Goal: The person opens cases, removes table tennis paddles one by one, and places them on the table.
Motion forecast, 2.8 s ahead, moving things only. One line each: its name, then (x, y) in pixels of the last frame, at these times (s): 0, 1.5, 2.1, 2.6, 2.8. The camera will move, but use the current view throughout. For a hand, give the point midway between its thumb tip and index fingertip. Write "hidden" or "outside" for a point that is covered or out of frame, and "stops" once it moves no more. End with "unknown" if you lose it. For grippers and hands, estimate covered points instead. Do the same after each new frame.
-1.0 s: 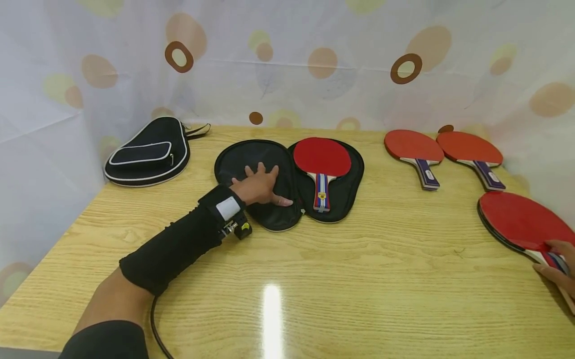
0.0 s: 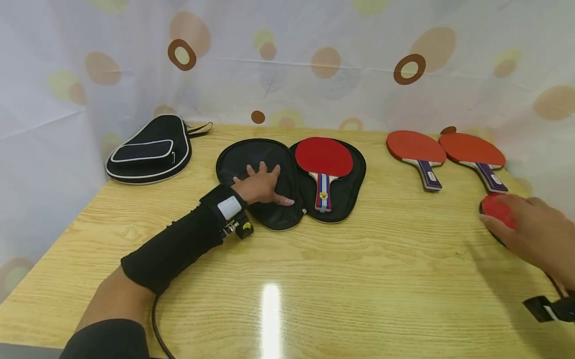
red paddle with striped handle: (323, 165) (324, 163) (337, 158) (387, 156) (409, 160)
right hand: (488, 207) (324, 183) (344, 175) (389, 174) (411, 177)

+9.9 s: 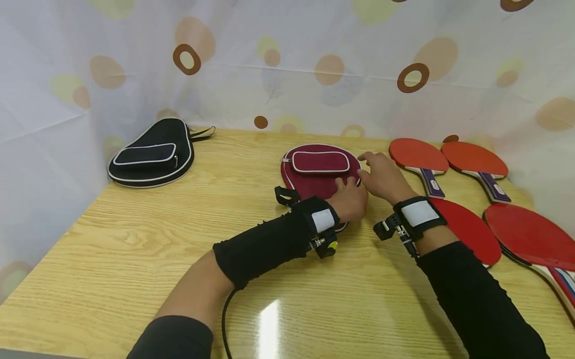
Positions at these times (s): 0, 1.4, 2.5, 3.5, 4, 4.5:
left hand: (365, 204) (336, 225) (314, 212) (296, 198) (291, 189) (291, 183)
right hand: (362, 165) (344, 187) (348, 196) (346, 206) (347, 206) (351, 202)

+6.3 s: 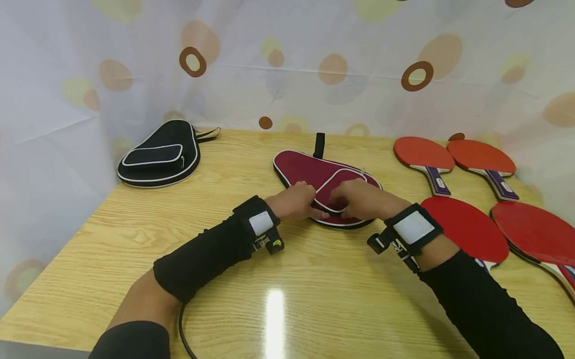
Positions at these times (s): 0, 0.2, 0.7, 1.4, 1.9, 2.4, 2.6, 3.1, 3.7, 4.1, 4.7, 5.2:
maroon paddle case with black lining: (329, 187) (330, 188) (329, 189) (326, 187) (322, 187) (322, 187) (322, 187) (320, 185) (319, 173) (318, 165) stops
left hand: (323, 212) (321, 213) (319, 204) (312, 191) (306, 186) (304, 185) (304, 184) (321, 213) (324, 201) (323, 191) (331, 189) (330, 189)
right hand: (341, 208) (343, 197) (342, 199) (335, 202) (325, 211) (323, 209) (324, 211) (333, 214) (334, 201) (332, 191) (333, 189) (339, 184)

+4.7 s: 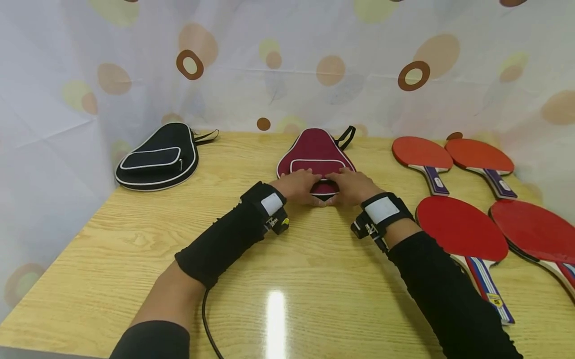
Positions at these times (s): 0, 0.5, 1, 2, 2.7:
maroon paddle case with black lining: (316, 165) (314, 165) (294, 164) (251, 162) (237, 161)
left hand: (329, 190) (329, 190) (306, 188) (261, 185) (246, 184)

